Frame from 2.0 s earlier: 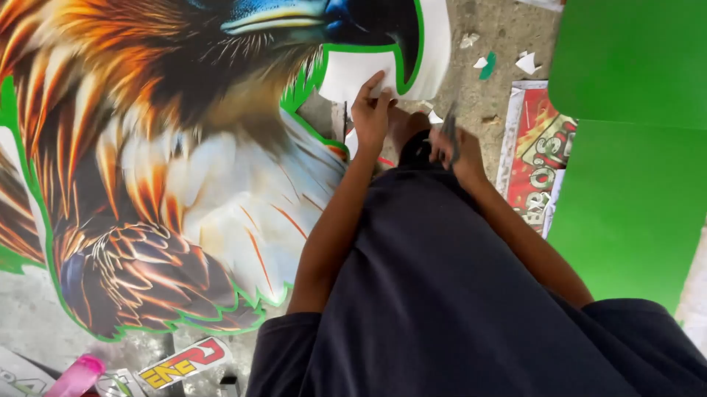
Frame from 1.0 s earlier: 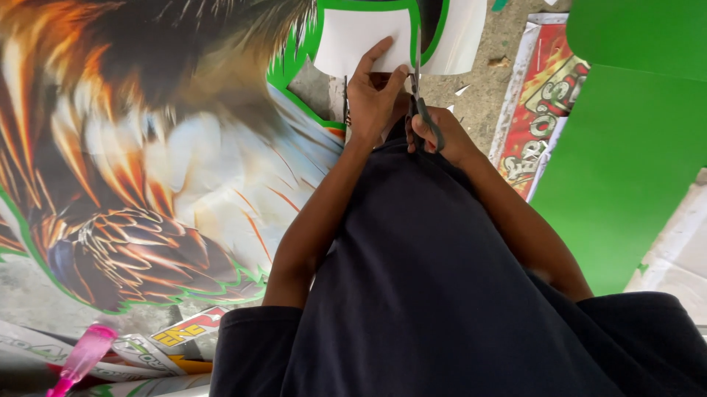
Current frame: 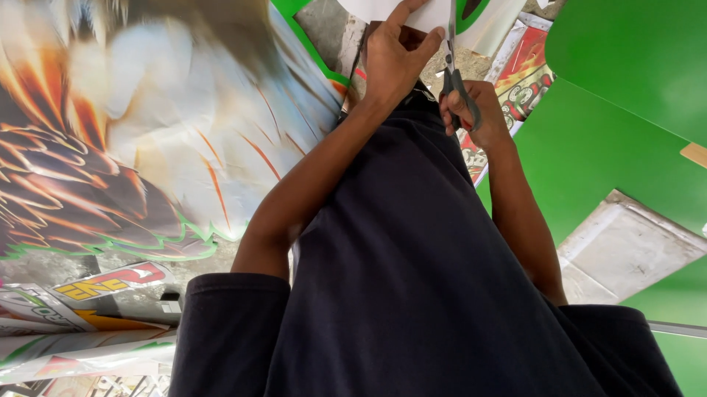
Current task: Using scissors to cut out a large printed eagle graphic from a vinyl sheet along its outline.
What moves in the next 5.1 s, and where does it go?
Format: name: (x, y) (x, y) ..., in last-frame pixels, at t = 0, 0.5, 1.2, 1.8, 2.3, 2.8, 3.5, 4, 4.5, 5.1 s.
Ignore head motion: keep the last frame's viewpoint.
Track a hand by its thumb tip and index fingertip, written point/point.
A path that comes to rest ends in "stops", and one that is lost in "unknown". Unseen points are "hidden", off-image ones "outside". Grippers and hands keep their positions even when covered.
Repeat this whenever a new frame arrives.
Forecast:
grey-handled scissors: (453, 68) (456, 70) (445, 73) (442, 75) (442, 73) (440, 73) (439, 68) (438, 68) (436, 67) (445, 58)
large vinyl sheet with printed eagle: (155, 66) (164, 82) (168, 83) (169, 84) (169, 86) (168, 83) (166, 65) stops
white vinyl offcut: (398, 11) (409, 16) (412, 16) (417, 17) (417, 21) (413, 16) (406, 16) stops
left hand: (440, 32)/(429, 4) (440, 31)/(430, 1) (442, 31)/(432, 3) (443, 33)/(436, 6) (441, 31)/(434, 22) (429, 19)/outside (431, 23)/outside stops
right hand: (448, 94)/(441, 112) (454, 95)/(447, 111) (442, 94)/(428, 115) (430, 91)/(423, 115) (428, 88)/(424, 115) (424, 88)/(421, 116) (427, 75)/(420, 109) (426, 76)/(419, 107) (423, 74)/(418, 108) (439, 58)/(425, 94)

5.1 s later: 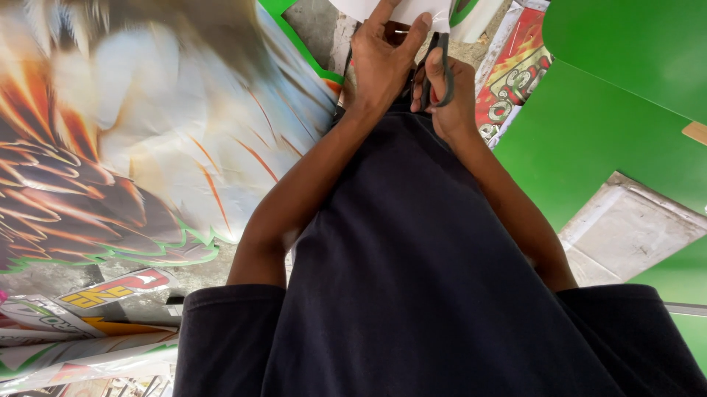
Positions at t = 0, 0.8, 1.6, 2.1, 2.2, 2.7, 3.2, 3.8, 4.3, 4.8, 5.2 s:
grey-handled scissors: (440, 51) (445, 49) (450, 46) (454, 43) (456, 43) (460, 42) (458, 37) (462, 18) (462, 16) (469, 13) outside
large vinyl sheet with printed eagle: (155, 72) (155, 72) (156, 77) (158, 82) (158, 83) (160, 85) (152, 78) (151, 68) (152, 71) (151, 74) (155, 36)
white vinyl offcut: (398, 10) (401, 10) (401, 12) (404, 13) (404, 13) (405, 15) (398, 9) (400, 4) (399, 5) (398, 7) outside
left hand: (425, 16)/outside (427, 16)/outside (424, 16)/outside (424, 16)/(416, 8) (424, 16)/(414, 15) (425, 18)/(416, 2) (424, 17)/outside (424, 19)/outside (424, 19)/outside (423, 21)/outside (429, 13)/outside
right hand: (433, 51)/(420, 89) (433, 51)/(424, 87) (434, 54)/(432, 87) (441, 55)/(438, 85) (442, 55)/(440, 84) (450, 58)/(446, 85) (465, 56)/(440, 76) (464, 26)/(442, 60) (465, 27)/(443, 58) (481, 30)/(448, 54) outside/(499, 33)

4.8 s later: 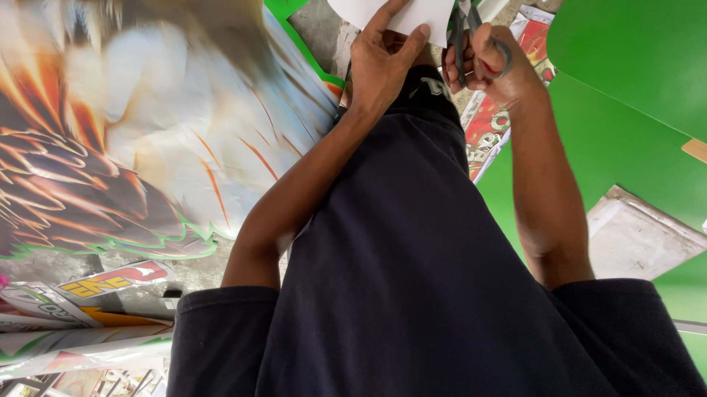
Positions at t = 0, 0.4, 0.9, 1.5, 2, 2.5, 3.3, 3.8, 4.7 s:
grey-handled scissors: (468, 24) outside outside outside outside outside outside outside outside
large vinyl sheet with printed eagle: (157, 71) (163, 34) (166, 64) (207, 101) (240, 119) (252, 126) (249, 120) stops
white vinyl offcut: (400, 15) outside outside outside outside outside outside outside outside
left hand: (424, 30)/outside (430, 23)/outside (421, 10)/outside (419, 12)/outside (418, 11)/outside (418, 13)/outside (419, 12)/outside (419, 10)/outside outside
right hand: (479, 41)/(448, 63) (515, 5)/(498, 44) outside outside outside outside outside outside outside

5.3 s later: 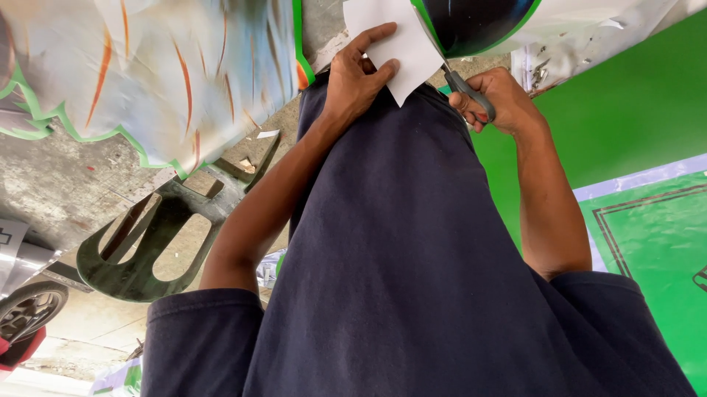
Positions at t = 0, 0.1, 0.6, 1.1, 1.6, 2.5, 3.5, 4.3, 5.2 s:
grey-handled scissors: (452, 76) (451, 76) (451, 79) (449, 78) (448, 79) (444, 73) (440, 68) (436, 63) (429, 56)
large vinyl sheet with printed eagle: (193, 39) (192, 39) (189, 42) (189, 40) (184, 46) (179, 61) (176, 69) (176, 70) (176, 57)
white vinyl offcut: (395, 40) (395, 40) (393, 41) (394, 43) (390, 46) (384, 50) (380, 53) stops
right hand: (445, 99)/(461, 115) (447, 102)/(455, 113) (443, 101)/(454, 115) (434, 87)/(449, 109) (433, 93)/(451, 109) (424, 83)/(442, 101) (420, 76)/(437, 95) (415, 71)/(432, 90) (410, 64)/(427, 83)

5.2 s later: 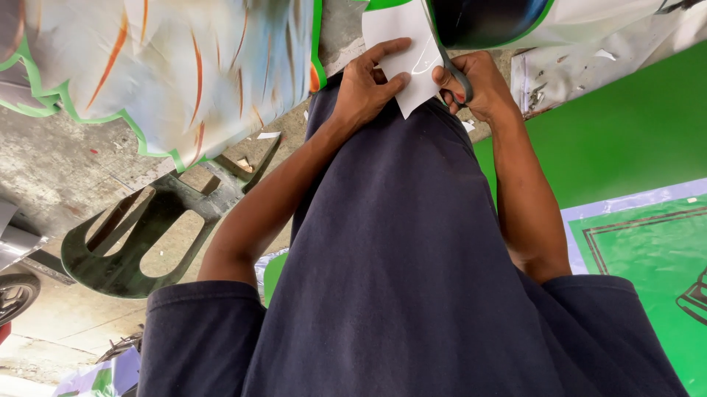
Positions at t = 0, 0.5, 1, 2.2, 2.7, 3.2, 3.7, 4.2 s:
grey-handled scissors: (447, 63) (520, 13) hidden (436, 145) (393, 136) (393, 150) (417, 199) (486, 173)
large vinyl sheet with printed eagle: (210, 35) outside hidden outside outside outside outside outside
white vinyl offcut: (403, 53) (401, 47) (399, 79) hidden outside stops
left hand: (404, 77)/(410, 44) (403, 70)/(412, 52) (396, 100)/(409, 85) (343, 48)/outside (364, 52)/outside (413, 86)/(430, 60) (458, 65)/(478, 34) (464, 57)/(483, 32)
right hand: (429, 68)/(442, 90) (476, 22)/(509, 12) unknown

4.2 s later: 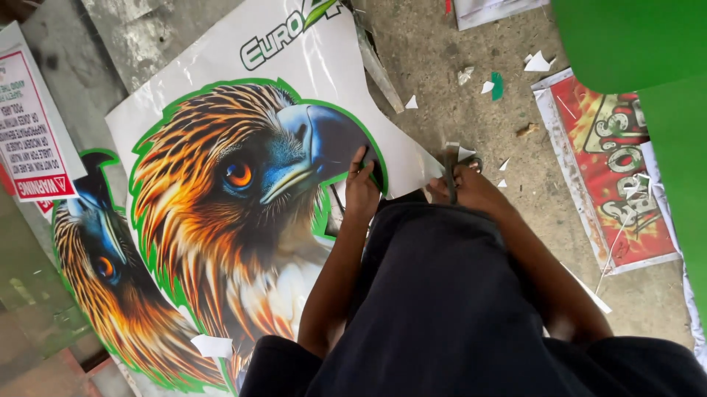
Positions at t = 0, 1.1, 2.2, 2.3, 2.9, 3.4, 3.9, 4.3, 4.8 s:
grey-handled scissors: (451, 179) (512, 127) (474, 138) (475, 139) (406, 203) (390, 181) (387, 166) (383, 163) (382, 162)
large vinyl sheet with printed eagle: (254, 210) (257, 219) (241, 173) (235, 175) (229, 165) (222, 169) (218, 169) stops
left hand: (371, 163)/(363, 147) (241, 75)/(195, 71) (334, 96)/(322, 64) (384, 146)/(398, 109) (378, 103)/(370, 109) (349, 91)/(350, 101) (339, 94)/(341, 108) (336, 97)/(339, 111) (334, 98)/(338, 113)
right hand: (427, 181)/(444, 185) (466, 155)/(478, 155) (427, 152)/(442, 145) (428, 150)/(443, 146) (391, 210)/(403, 199) (376, 193)/(387, 194) (369, 179)/(381, 181) (365, 176)/(377, 175) (363, 173)/(376, 173)

